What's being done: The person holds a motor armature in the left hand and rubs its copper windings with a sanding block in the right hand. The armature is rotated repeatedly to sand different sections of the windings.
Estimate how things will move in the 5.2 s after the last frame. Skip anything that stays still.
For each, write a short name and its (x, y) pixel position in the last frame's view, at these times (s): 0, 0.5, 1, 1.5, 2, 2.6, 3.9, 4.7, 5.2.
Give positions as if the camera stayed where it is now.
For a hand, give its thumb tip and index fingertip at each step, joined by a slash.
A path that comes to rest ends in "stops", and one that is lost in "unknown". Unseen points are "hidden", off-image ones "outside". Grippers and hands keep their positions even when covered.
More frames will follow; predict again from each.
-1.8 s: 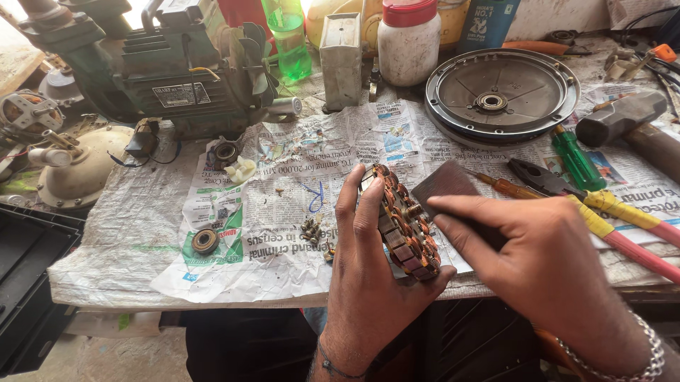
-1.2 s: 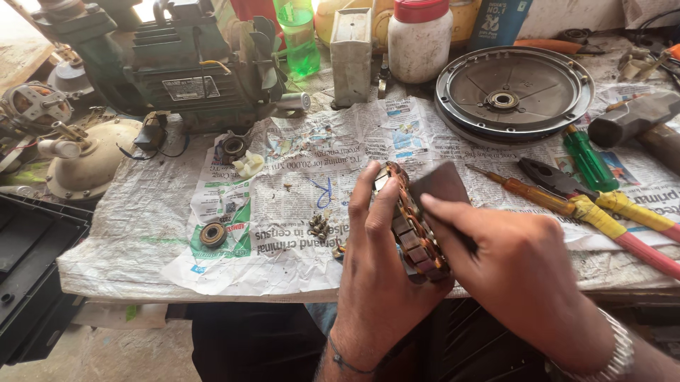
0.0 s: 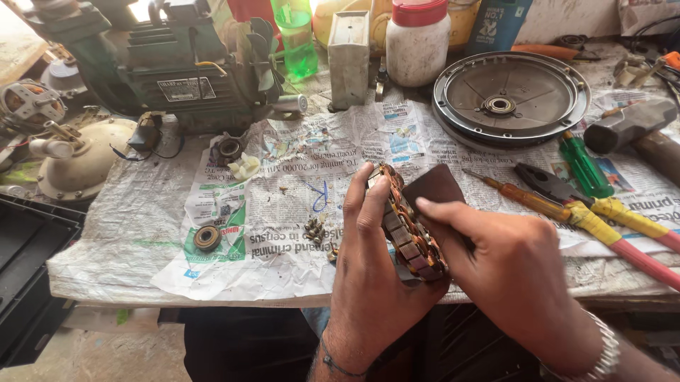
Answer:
dark brown sanding block: (444, 209) (437, 204) (438, 207) (440, 207) (445, 214) (436, 211) (441, 220) (429, 210) (434, 206)
right hand: (421, 216)/(417, 192) (428, 220)/(420, 195) (431, 230)/(423, 202) (439, 229)/(427, 204) (440, 235)/(430, 208) (432, 234)/(422, 206) (430, 233)/(421, 208) (430, 235)/(421, 209) (430, 229)/(424, 203)

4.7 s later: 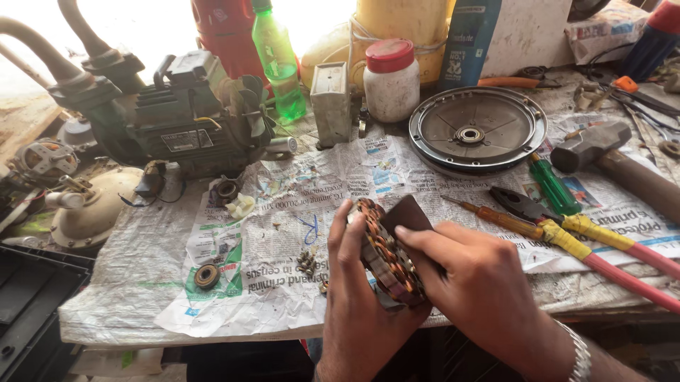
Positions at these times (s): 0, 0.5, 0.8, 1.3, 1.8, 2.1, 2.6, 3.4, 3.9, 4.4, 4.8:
dark brown sanding block: (415, 235) (419, 230) (417, 229) (418, 238) (414, 240) (413, 241) (410, 233) (429, 233) (425, 240) (422, 234) (421, 241)

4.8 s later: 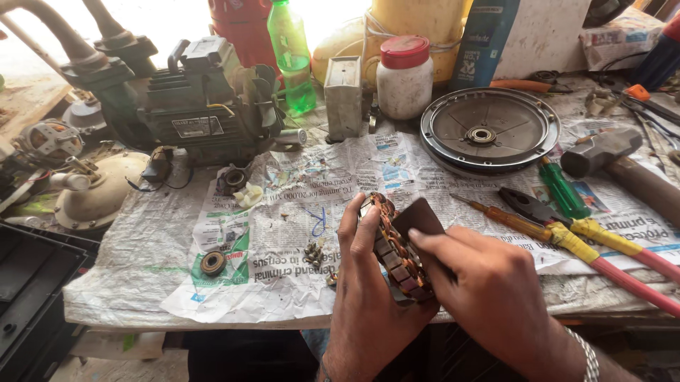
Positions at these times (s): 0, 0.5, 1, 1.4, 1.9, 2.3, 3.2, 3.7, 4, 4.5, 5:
dark brown sanding block: (427, 239) (425, 234) (422, 228) (425, 231) (427, 226) (423, 232) (485, 217) (468, 220) (474, 217) (496, 220) (517, 198)
left hand: (439, 285)/(372, 207) (438, 286)/(371, 205) (437, 288)/(369, 207) (438, 287)/(371, 207) (437, 286)/(369, 206) (432, 289)/(367, 210) (445, 291)/(368, 208) (453, 296)/(370, 207) (452, 294)/(371, 206) (455, 301)/(373, 208) (441, 301)/(358, 201)
right hand: (420, 249)/(414, 226) (420, 251)/(412, 228) (420, 249)/(414, 226) (418, 248)/(413, 226) (423, 250)/(416, 227) (422, 256)/(416, 233) (462, 234)/(467, 214) (451, 238)/(454, 218) (456, 235)/(457, 213) (490, 214)/(478, 200) (532, 169)/(502, 187)

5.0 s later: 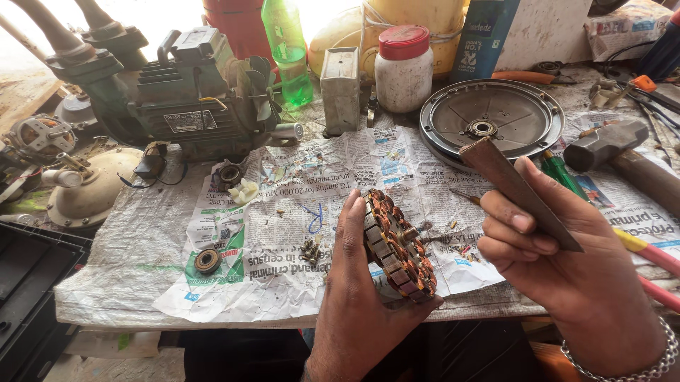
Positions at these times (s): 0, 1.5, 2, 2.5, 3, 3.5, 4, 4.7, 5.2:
dark brown sanding block: (518, 193) (455, 215) (447, 216) (441, 213) (430, 210) (419, 205) (485, 178) (474, 231) (452, 247)
left hand: (441, 298)/(356, 196) (446, 282)/(363, 205) (446, 284)/(364, 206) (447, 290)/(364, 204) (456, 286)/(373, 211) (448, 282)/(376, 213) (452, 291)/(378, 213) (452, 288)/(375, 213) (454, 290)/(370, 207)
right hand: (535, 163)/(504, 182) (456, 221)/(477, 146) (444, 225)/(448, 156) (427, 231)/(421, 196) (413, 233)/(412, 194) (416, 232)/(411, 203) (471, 225)/(477, 171) (464, 210)/(455, 192) (430, 234)/(423, 191)

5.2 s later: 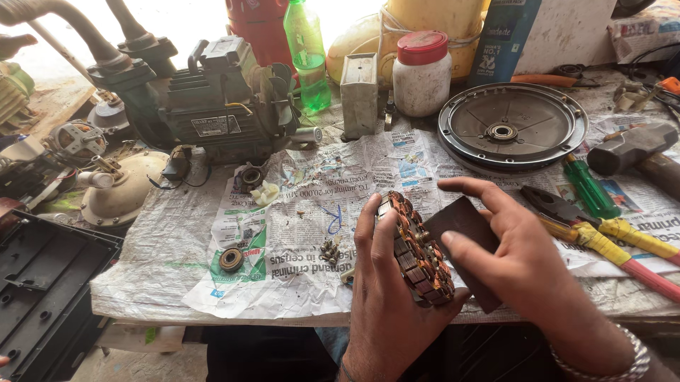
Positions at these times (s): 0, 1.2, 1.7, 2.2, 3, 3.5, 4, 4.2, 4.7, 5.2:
dark brown sanding block: (471, 250) (460, 240) (460, 235) (459, 238) (459, 234) (468, 245) (461, 239) (462, 242) (461, 238) (465, 246)
left hand: (473, 294)/(389, 210) (468, 284)/(404, 221) (463, 286)/(404, 221) (466, 287)/(403, 216) (460, 288)/(405, 222) (461, 287)/(405, 223) (459, 287)/(405, 223) (458, 287)/(404, 221) (465, 293)/(405, 224) (468, 290)/(403, 223)
right hand: (449, 238)/(441, 194) (434, 239)/(427, 219) (435, 231)/(431, 214) (434, 237)/(430, 219) (434, 233)/(432, 218) (446, 237)/(445, 225) (436, 235)/(433, 219) (445, 243)/(440, 225) (437, 235)/(434, 219) (442, 230)/(442, 216)

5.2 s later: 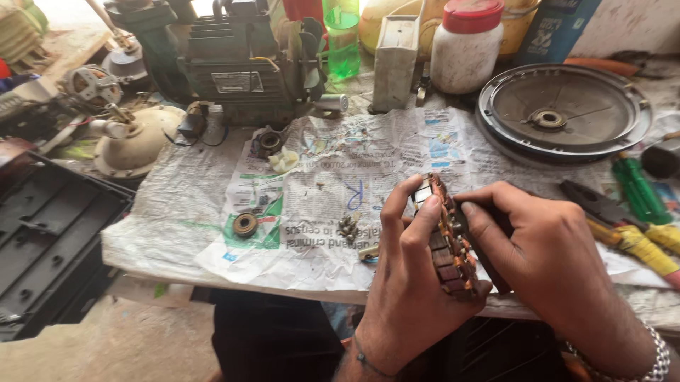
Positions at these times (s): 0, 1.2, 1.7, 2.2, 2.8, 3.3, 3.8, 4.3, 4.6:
dark brown sanding block: (489, 238) (498, 250) (490, 236) (482, 241) (487, 248) (480, 244) (476, 243) (476, 235) (476, 236)
right hand: (467, 219)/(467, 204) (471, 224)/(465, 209) (473, 216)/(474, 213) (465, 210)/(470, 211) (470, 223)/(469, 219) (460, 229)/(462, 222) (457, 223)/(457, 213) (460, 232)/(460, 218) (457, 226)/(455, 213)

